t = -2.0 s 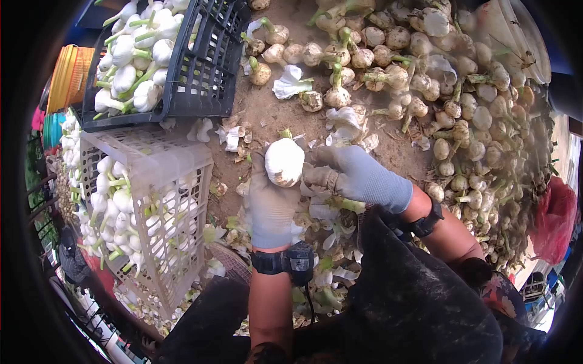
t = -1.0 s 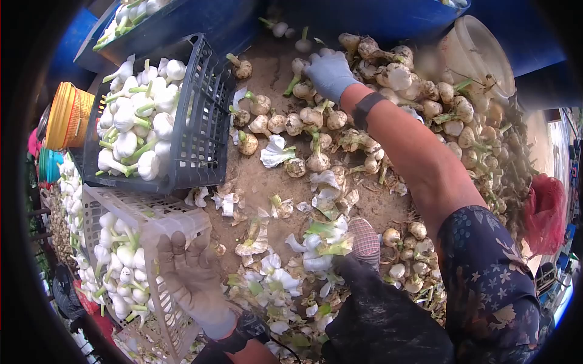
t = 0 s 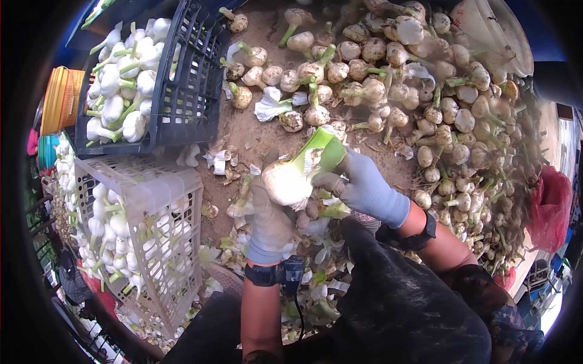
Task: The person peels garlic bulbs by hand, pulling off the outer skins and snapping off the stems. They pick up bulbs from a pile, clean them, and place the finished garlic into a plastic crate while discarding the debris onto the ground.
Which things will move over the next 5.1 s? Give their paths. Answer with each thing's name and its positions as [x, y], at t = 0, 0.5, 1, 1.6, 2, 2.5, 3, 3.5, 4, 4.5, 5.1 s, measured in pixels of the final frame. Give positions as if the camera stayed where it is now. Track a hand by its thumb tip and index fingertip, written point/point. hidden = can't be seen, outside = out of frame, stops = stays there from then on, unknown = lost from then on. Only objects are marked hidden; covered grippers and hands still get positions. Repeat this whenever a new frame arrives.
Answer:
large garlic bulb with thick stem: [288, 181] [280, 178] [288, 175] [266, 170] [258, 205] [125, 250] hidden hidden hidden hidden hidden
garlic bulb with green stem: [302, 42] [302, 42] [302, 42] [302, 42] [302, 42] [302, 42] [300, 38] [291, 136] [302, 173] [299, 182] [219, 181]
left hand: [258, 190]/[279, 159] [258, 178]/[277, 164] [269, 168]/[279, 155] [272, 187]/[255, 167] [205, 215]/[227, 183] [110, 265]/[105, 243] [97, 227]/[88, 210] [305, 154]/[278, 117] [288, 180]/[300, 153] [285, 162]/[279, 150] [185, 188]/[202, 162]
right hand: [317, 181]/[319, 165] [312, 202]/[308, 200] [312, 210]/[301, 195] [302, 188]/[301, 166] [336, 161]/[334, 149] [341, 191]/[332, 178] [296, 62]/[286, 53] [304, 127]/[299, 126] [320, 171]/[332, 165] [320, 201]/[313, 192] [350, 239]/[341, 230]

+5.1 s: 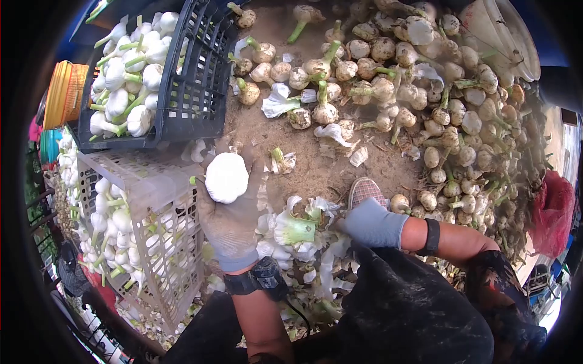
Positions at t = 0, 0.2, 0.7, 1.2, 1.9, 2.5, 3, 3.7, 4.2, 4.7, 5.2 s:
garlic bulb with green stem: [226, 177] [114, 240] hidden hidden hidden hidden hidden hidden hidden hidden hidden
garlic bulb with green stem: hidden hidden [338, 128] [323, 176] [296, 178] [290, 182] [149, 215] hidden hidden hidden hidden
garlic bulb with pale stem: hidden hidden hidden hidden hidden hidden hidden [313, 24] [300, 168] [298, 166] [287, 157]
left hand: [191, 184]/[210, 158] [100, 242]/[94, 228] [328, 136]/[326, 115] [328, 195]/[315, 149] [278, 184]/[293, 153] [285, 177]/[291, 161] [121, 238]/[122, 199] [264, 113]/[256, 93] [312, 186]/[295, 149] [309, 184]/[295, 148] [264, 155]/[280, 139]
right hand: [355, 238]/[347, 229] [357, 202]/[344, 183] [345, 143]/[327, 107] [344, 158]/[349, 159] [337, 178]/[333, 169] [310, 201]/[309, 194] [343, 242]/[335, 232] [325, 39]/[322, 16] [312, 151]/[326, 161] [315, 156]/[323, 168] [313, 165]/[320, 156]

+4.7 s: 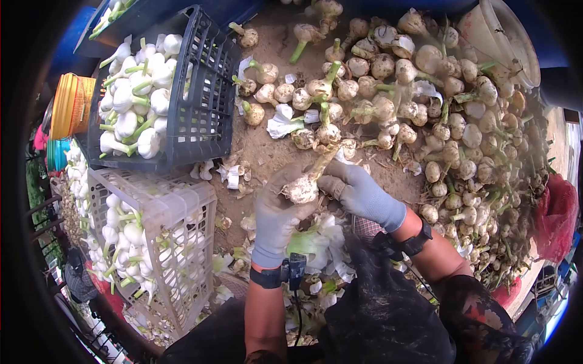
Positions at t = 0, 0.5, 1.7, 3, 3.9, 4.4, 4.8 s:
garlic bulb with pale stem: [302, 188] [291, 179] [290, 194] [445, 91] hidden hidden hidden
garlic bulb with green stem: [328, 9] [328, 9] [328, 9] [328, 9] [322, 17] [311, 202] [307, 212]
left hand: [312, 206]/[299, 172] [270, 177]/[285, 162] [306, 216]/[286, 169] [340, 198]/[331, 161] [290, 189]/[280, 164] [324, 213]/[303, 179] [291, 213]/[295, 182]
right hand: [318, 180]/[325, 190] [316, 186]/[323, 177] [346, 154]/[348, 143] [454, 101]/[443, 85] [317, 21]/[316, 12] [309, 187]/[329, 187] [329, 202]/[331, 192]

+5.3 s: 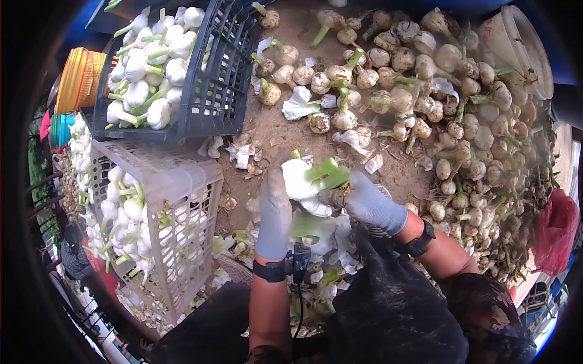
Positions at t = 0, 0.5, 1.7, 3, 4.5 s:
garlic bulb with green stem: [300, 178] [271, 189] hidden hidden hidden
garlic bulb with green stem: [339, 76] [339, 76] [313, 178] [267, 173] hidden
garlic bulb with long green stem: [330, 19] [330, 19] [330, 19] [330, 19] [332, 179]
left hand: [281, 171]/[290, 161] [242, 179]/[264, 167] [327, 196]/[307, 157] [241, 165]/[260, 153] [352, 191]/[334, 152]
right hand: [324, 194]/[315, 185] [347, 248]/[337, 245] [330, 164]/[330, 169] [346, 246]/[336, 231] [345, 159]/[355, 161]

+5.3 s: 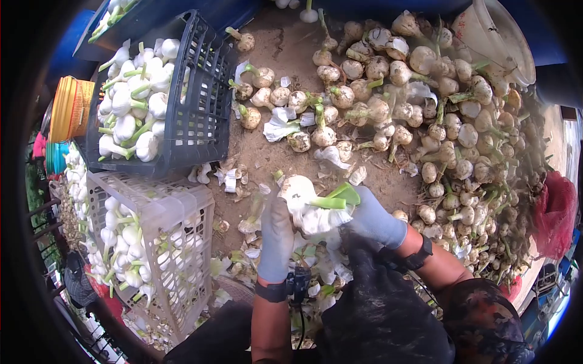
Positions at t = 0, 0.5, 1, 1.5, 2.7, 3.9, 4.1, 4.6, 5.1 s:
garlic bulb with long green stem: [297, 194] [276, 211] hidden hidden hidden hidden hidden hidden hidden
garlic bulb with green stem: [376, 68] [376, 68] [376, 68] [368, 70] [318, 198] [288, 212] [176, 228] hidden hidden
garlic bulb with green stem: [423, 60] [423, 60] [423, 60] [423, 60] [423, 60] [423, 60] [423, 60] [423, 60] [396, 102]
left hand: [291, 200]/[285, 179] [244, 202]/[262, 189] [109, 269]/[95, 267] [290, 161]/[282, 141] [339, 220]/[310, 175] [251, 202]/[271, 196] [143, 242]/[147, 212] [329, 257]/[323, 228] [310, 318]/[313, 310]
right hand: [325, 219]/[319, 208] [357, 207]/[348, 192] [370, 141]/[362, 132] [367, 81]/[361, 71] [333, 182]/[340, 191] [362, 210]/[358, 204] [368, 238]/[363, 235] [338, 231]/[326, 217] [432, 60]/[426, 46]

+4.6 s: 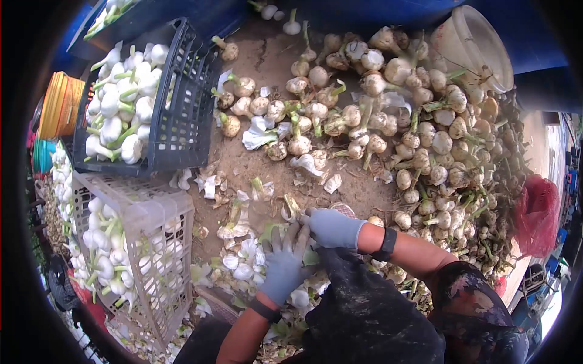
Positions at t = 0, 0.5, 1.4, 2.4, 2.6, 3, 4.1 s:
garlic bulb with green stem: [398, 70] [371, 110] [304, 203] [288, 213] [250, 200] [97, 266] hidden
left hand: [306, 262]/[299, 233] [290, 324]/[293, 317] [322, 222]/[305, 181] [283, 207]/[285, 201] [215, 201]/[236, 179] [109, 289]/[98, 230] [272, 144]/[242, 121]
right hand: [314, 237]/[302, 223] [406, 70]/[401, 58] [323, 186]/[323, 186] [329, 196]/[329, 188] [351, 221]/[351, 216] [353, 214]/[348, 199] [360, 90]/[362, 79]

